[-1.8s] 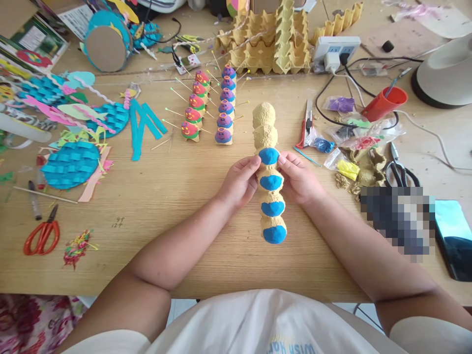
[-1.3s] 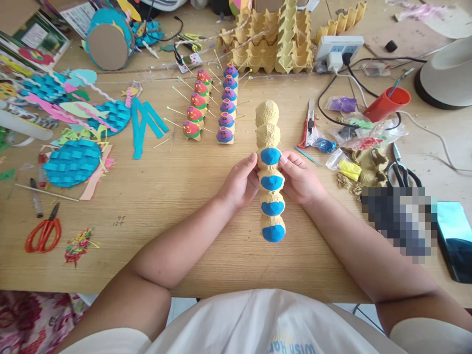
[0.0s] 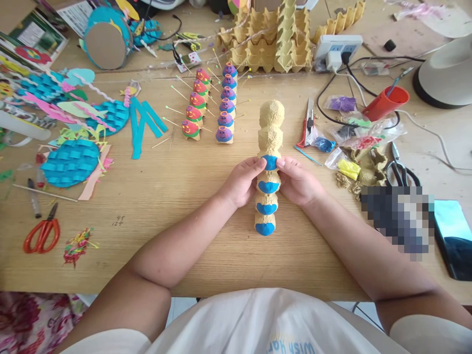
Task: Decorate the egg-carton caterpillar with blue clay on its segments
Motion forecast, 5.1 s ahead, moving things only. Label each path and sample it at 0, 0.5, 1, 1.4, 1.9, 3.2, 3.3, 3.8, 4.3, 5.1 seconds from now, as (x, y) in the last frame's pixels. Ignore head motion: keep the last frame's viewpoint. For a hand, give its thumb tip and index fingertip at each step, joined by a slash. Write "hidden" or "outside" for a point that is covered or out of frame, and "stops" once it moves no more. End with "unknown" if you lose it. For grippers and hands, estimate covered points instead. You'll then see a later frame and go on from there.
left hand: (271, 151)/(263, 167) (269, 149)/(267, 165) (266, 149)/(266, 163) (270, 151)/(267, 165) (268, 153)/(267, 166) (273, 155)/(268, 158) (274, 157)/(268, 158) (269, 147)/(268, 160) (267, 144)/(267, 163) (271, 145)/(267, 164)
right hand: (274, 156)/(277, 169) (277, 152)/(272, 164) (280, 148)/(275, 166) (276, 154)/(276, 167) (278, 152)/(278, 167) (274, 156)/(274, 164) (274, 155)/(273, 164) (274, 155)/(271, 163) (263, 166)/(270, 169) (264, 165)/(276, 173)

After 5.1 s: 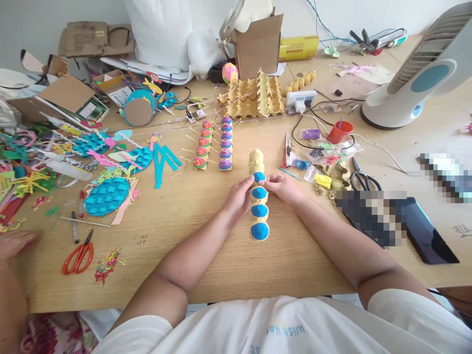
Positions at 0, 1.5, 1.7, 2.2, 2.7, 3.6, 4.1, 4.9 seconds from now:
right hand: (254, 183)/(266, 189) (263, 176)/(264, 182) (263, 176)/(264, 182) (255, 180)/(263, 185) (252, 184)/(270, 178) (254, 185)/(255, 175) (259, 176)/(260, 170) (258, 181)/(263, 183)

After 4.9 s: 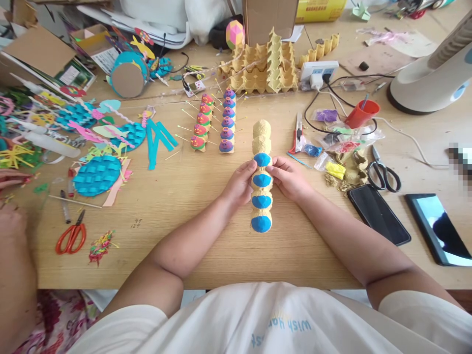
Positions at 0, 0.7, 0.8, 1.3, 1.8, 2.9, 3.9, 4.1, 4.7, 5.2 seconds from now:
left hand: (259, 158)/(260, 167) (260, 158)/(260, 168) (260, 158)/(259, 168) (263, 168)/(261, 165) (263, 168)/(262, 166) (262, 166)/(259, 169) (266, 161)/(261, 167) (267, 164)/(263, 167) (263, 160)/(263, 167) (264, 159)/(263, 167)
right hand: (265, 166)/(269, 169) (265, 167)/(271, 169) (266, 167)/(270, 169) (264, 165)/(271, 166) (263, 165)/(270, 167) (260, 167)/(270, 169) (264, 165)/(270, 168) (268, 163)/(271, 168) (272, 156)/(272, 168) (273, 158)/(274, 170)

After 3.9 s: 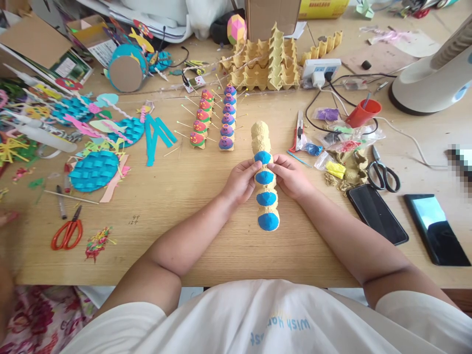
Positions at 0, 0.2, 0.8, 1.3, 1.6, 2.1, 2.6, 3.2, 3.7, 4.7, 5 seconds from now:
right hand: (265, 163)/(270, 166) (269, 161)/(271, 166) (272, 154)/(272, 166) (274, 156)/(274, 168) (273, 156)/(273, 167) (269, 159)/(271, 168) (274, 158)/(269, 165) (272, 161)/(269, 167) stops

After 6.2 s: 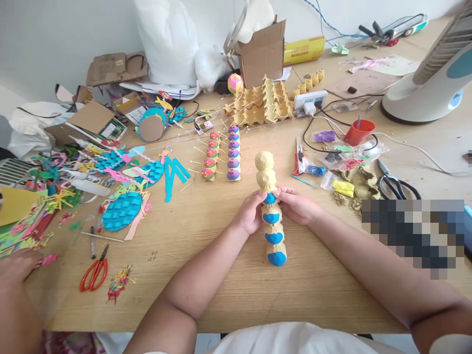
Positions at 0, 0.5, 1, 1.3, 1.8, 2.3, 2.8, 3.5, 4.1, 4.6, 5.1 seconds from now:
left hand: (267, 191)/(270, 194) (267, 189)/(271, 192) (262, 186)/(272, 191) (266, 187)/(271, 193) (261, 183)/(267, 187) (264, 185)/(267, 192) (270, 187)/(268, 190) (271, 190)/(270, 189) (268, 191)/(264, 195) (270, 186)/(268, 189) (263, 185)/(257, 182)
right hand: (272, 192)/(275, 199) (273, 189)/(277, 197) (274, 187)/(275, 195) (276, 184)/(274, 193) (273, 189)/(276, 194) (272, 190)/(273, 191) (270, 192)/(274, 193) (268, 191)/(277, 197) (265, 195)/(275, 200) (276, 183)/(276, 190) (269, 185)/(274, 193)

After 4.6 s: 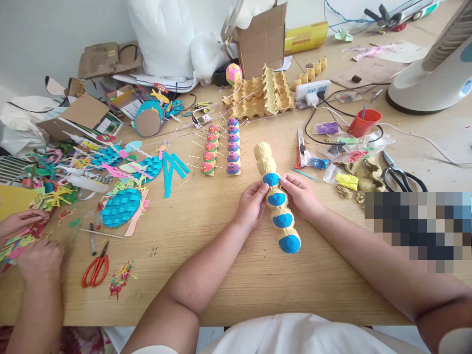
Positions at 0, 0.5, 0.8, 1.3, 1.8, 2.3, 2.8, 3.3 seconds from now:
small plastic bag of blue clay: (317, 162) (317, 162) (317, 162) (317, 162) (315, 162) (313, 161) (279, 183) (279, 185)
left hand: (272, 180)/(269, 183) (264, 179)/(258, 176) (269, 185)/(266, 176) (265, 188)/(264, 175) (261, 185)/(260, 175) (264, 184)/(263, 174) (267, 184)/(268, 179) (264, 185)/(272, 183)
right hand: (278, 176)/(278, 184) (271, 178)/(276, 187) (282, 179)/(281, 190) (285, 181)/(283, 186) (294, 169)/(294, 154) (307, 162)/(310, 160) (271, 186)/(276, 167) (271, 187)/(270, 174)

